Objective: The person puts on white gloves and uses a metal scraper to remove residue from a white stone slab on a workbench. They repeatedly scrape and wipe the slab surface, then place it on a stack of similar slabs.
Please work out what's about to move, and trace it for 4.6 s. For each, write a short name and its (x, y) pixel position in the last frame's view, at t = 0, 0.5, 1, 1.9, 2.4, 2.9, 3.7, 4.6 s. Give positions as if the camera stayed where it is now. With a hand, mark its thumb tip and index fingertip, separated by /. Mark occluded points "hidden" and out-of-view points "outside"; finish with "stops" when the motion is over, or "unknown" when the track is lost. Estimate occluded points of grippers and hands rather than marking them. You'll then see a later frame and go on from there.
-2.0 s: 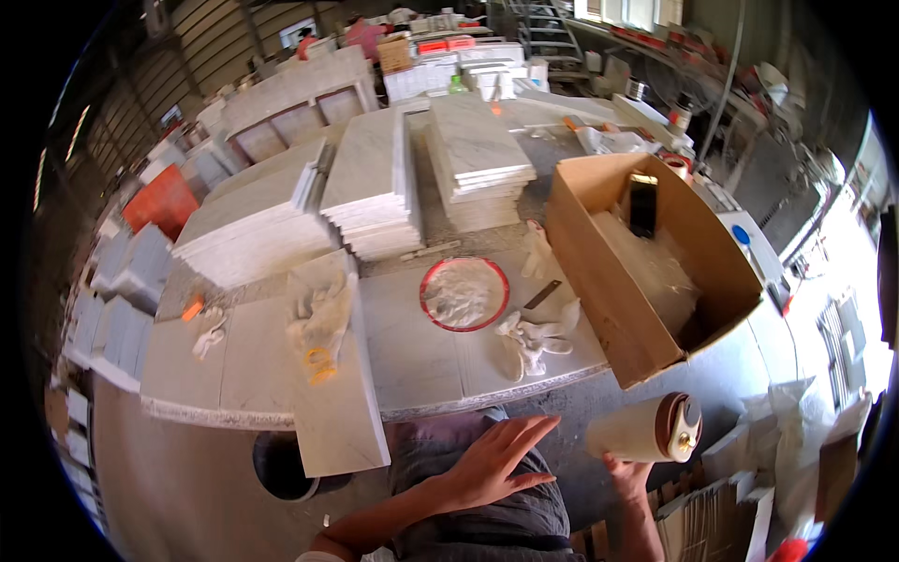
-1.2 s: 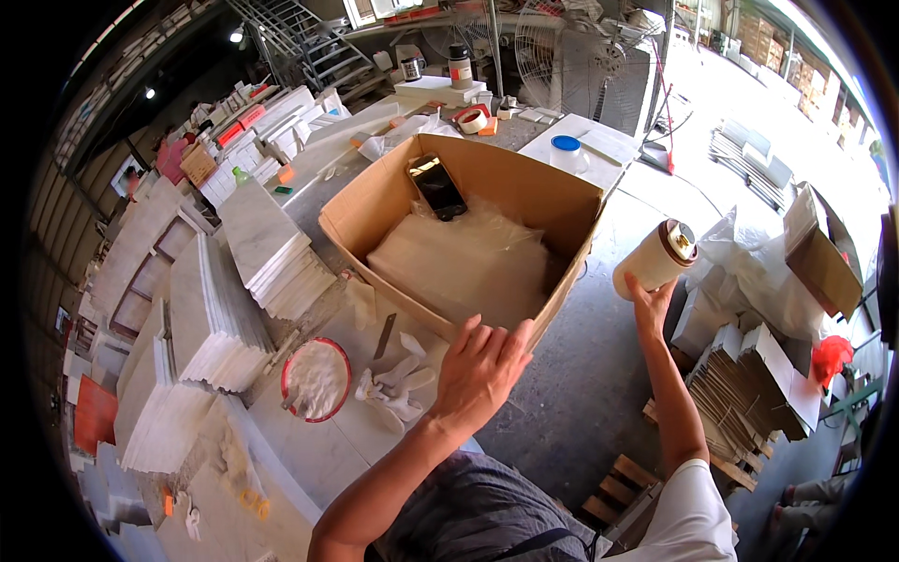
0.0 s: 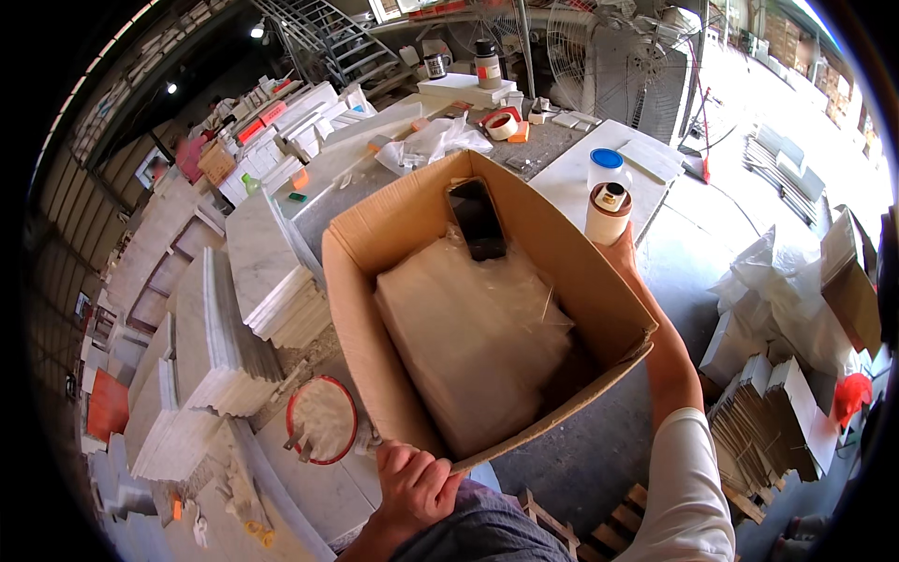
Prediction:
cream travel mug with brown lid: (608, 214) (585, 190) (576, 195) stops
open cardboard box: (480, 309) (476, 301) (467, 307) (439, 334) stops
left hand: (467, 469)/(445, 470) (469, 475)/(451, 473) (513, 446)/(492, 455) (551, 520)/(549, 508) (556, 518)/(551, 511) (555, 517)/(550, 511) (554, 514)/(549, 510) (549, 510)/(553, 491)
right hand: (588, 243)/(616, 222) (578, 224)/(605, 203) (645, 309)/(654, 299) outside unknown

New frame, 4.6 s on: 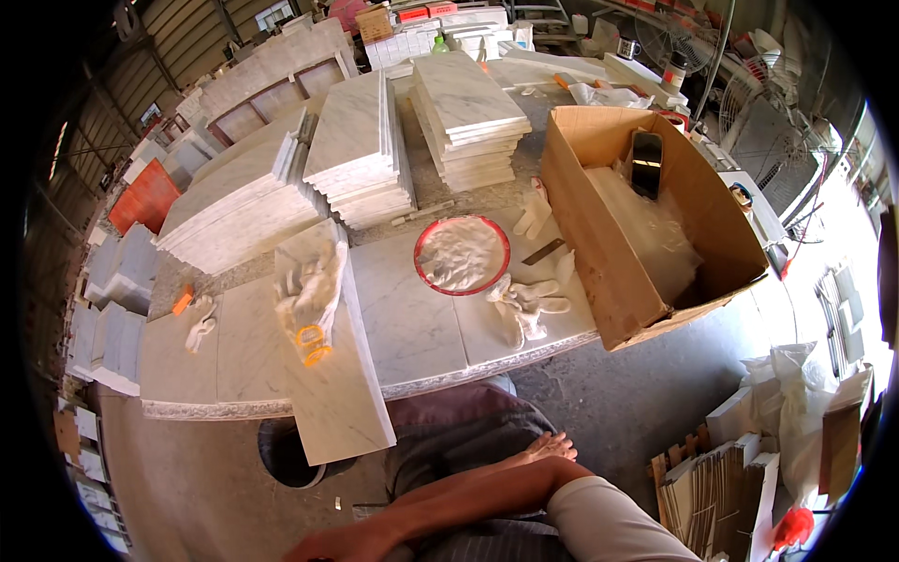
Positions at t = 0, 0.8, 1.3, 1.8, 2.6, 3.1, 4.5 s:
white knit glove with yellow cuff: (317, 296) (317, 296) (317, 296) (317, 296) (317, 296) (313, 296) (390, 354)
left hand: (564, 462)/(574, 446) (618, 359)/(603, 312) (630, 382)/(614, 330) (622, 392)/(619, 341) (614, 412)/(616, 361) (346, 346)/(338, 328) (391, 401)/(374, 384)
right hand: outside (705, 287)/(705, 292) (722, 307)/(723, 335) (732, 313)/(716, 330) (737, 308)/(721, 312) (474, 437)/(471, 432) (411, 389)/(407, 358)

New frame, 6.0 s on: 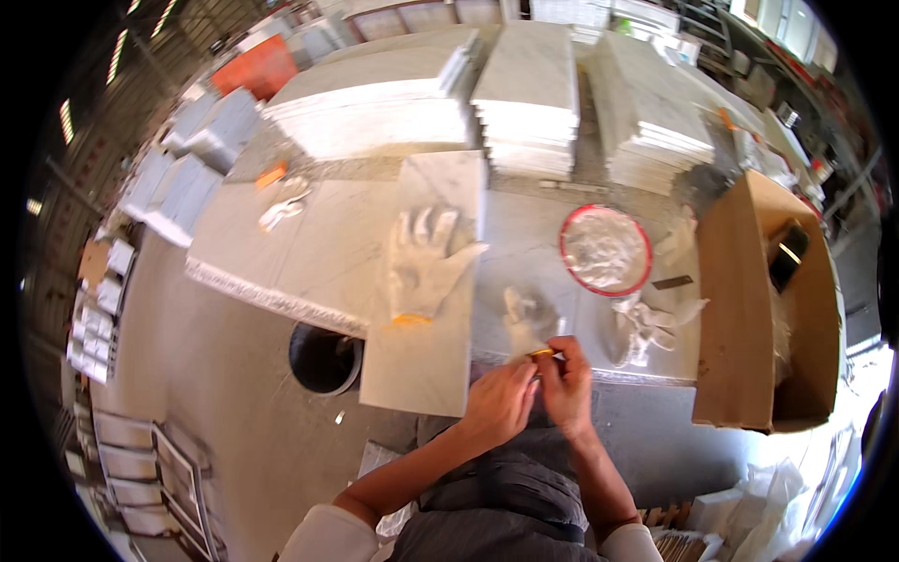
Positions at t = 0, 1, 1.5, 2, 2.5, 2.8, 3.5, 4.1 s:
white knit glove with yellow cuff: (532, 323) (579, 303) (581, 313) (569, 299) (577, 291) (572, 278) (571, 290) (566, 285)
left hand: (532, 386)/(531, 364) (563, 313)/(575, 307) (571, 304)/(586, 294) (573, 281)/(591, 265) (575, 243)/(611, 260) (572, 209)/(617, 245) (592, 228)/(622, 278) (586, 223)/(627, 245)
right hand: (539, 355)/(544, 348) (543, 355)/(551, 355) (542, 362)/(550, 364) (525, 363)/(536, 365) (518, 358)/(526, 359) (523, 349)/(533, 349) (521, 351)/(531, 351) (514, 351)/(524, 353)

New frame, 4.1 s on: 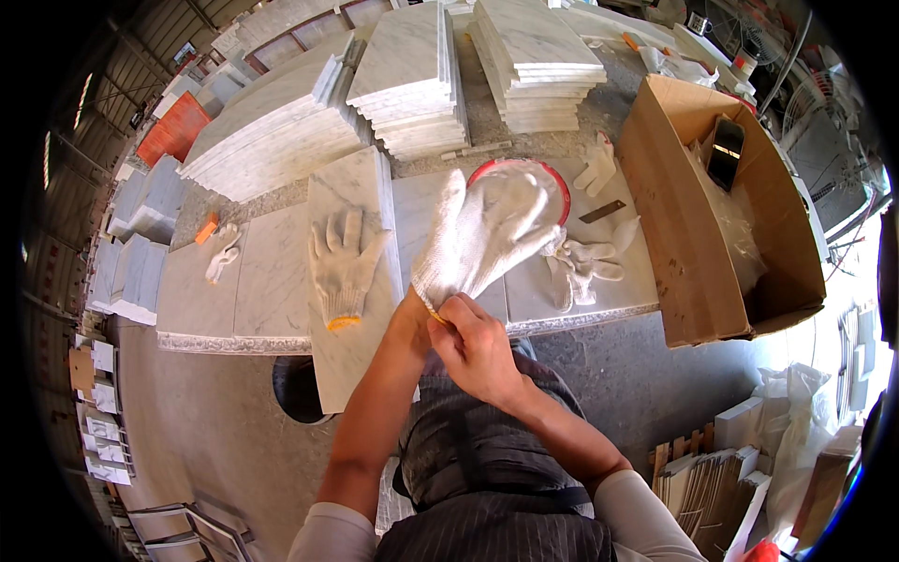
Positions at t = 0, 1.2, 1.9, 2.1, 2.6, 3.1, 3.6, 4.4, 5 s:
white knit glove with yellow cuff: (473, 244) (425, 257) (425, 278) (437, 264) (443, 251) (447, 253) (422, 277) (430, 257) (436, 229)
left hand: (462, 178)/(521, 185) (375, 187)/(474, 174) (390, 225)/(466, 195) (388, 208)/(493, 199) (409, 196)/(464, 181) (406, 197)/(474, 181) (372, 209)/(453, 188) (380, 201)/(458, 174) (440, 161)/(453, 151)
right hand: (432, 324)/(443, 324) (501, 292)/(508, 279) (507, 277)/(524, 262) (432, 341)/(447, 314) (434, 322)/(439, 312) (421, 325)/(437, 314) (504, 256)/(499, 261) (446, 320)/(455, 301) (429, 322)/(441, 311)

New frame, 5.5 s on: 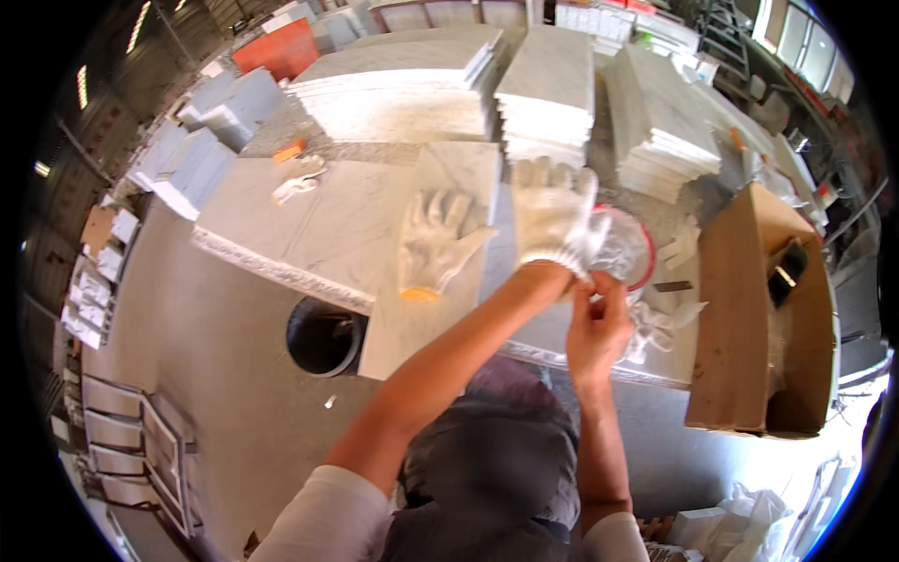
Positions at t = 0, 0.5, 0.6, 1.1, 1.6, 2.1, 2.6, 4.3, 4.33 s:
white knit glove with yellow cuff: (553, 218) (522, 228) (522, 220) (489, 244) (517, 238) (532, 247) (554, 252) (489, 389) (488, 385)
white knit glove with yellow cuff: (434, 246) (434, 246) (434, 246) (434, 246) (434, 246) (434, 246) (434, 246) (530, 321) (528, 320)
left hand: (601, 213)/(583, 183) (550, 237)/(552, 199) (548, 225)/(552, 193) (510, 252)/(522, 223) (530, 251)/(538, 228) (546, 273)/(562, 238) (571, 254)/(588, 235) (547, 377)/(537, 354) (545, 373)/(531, 355)
right hand: (579, 285)/(590, 272) (570, 275)/(572, 259) (536, 279)/(547, 255) (595, 260)/(600, 253) (531, 278)/(532, 270) (537, 289)/(547, 273) (521, 298)/(513, 286) (546, 360)/(547, 343) (545, 361)/(544, 345)

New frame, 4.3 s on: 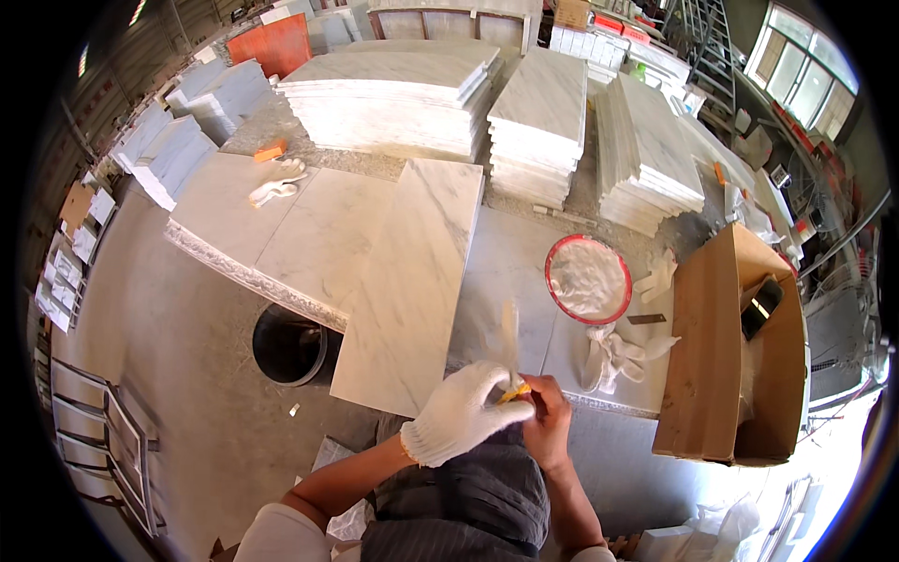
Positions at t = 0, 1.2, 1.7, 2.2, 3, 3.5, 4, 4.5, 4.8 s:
white knit glove with yellow cuff: (462, 414) (483, 437) (491, 456) (480, 451) (487, 444) (476, 383) (497, 421) (328, 397) (330, 391)
white knit glove with yellow cuff: (506, 351) (522, 362) (527, 365) (481, 385) (497, 355) (495, 326) (482, 342) (457, 421) (439, 422)
left hand: (520, 406)/(507, 386) (523, 435)/(551, 418) (528, 453)/(555, 432) (524, 442)/(522, 424) (529, 444)/(556, 429) (528, 382)/(525, 355) (543, 427)/(550, 407) (362, 375)/(336, 338) (365, 367)/(352, 338)
right hand: (519, 392)/(520, 376) (529, 384)/(534, 366) (537, 385)/(533, 352) (484, 406)/(474, 374) (467, 346)/(480, 304) (466, 329)/(473, 288) (465, 330)/(473, 300) (445, 399)/(442, 383) (430, 393)/(421, 378)

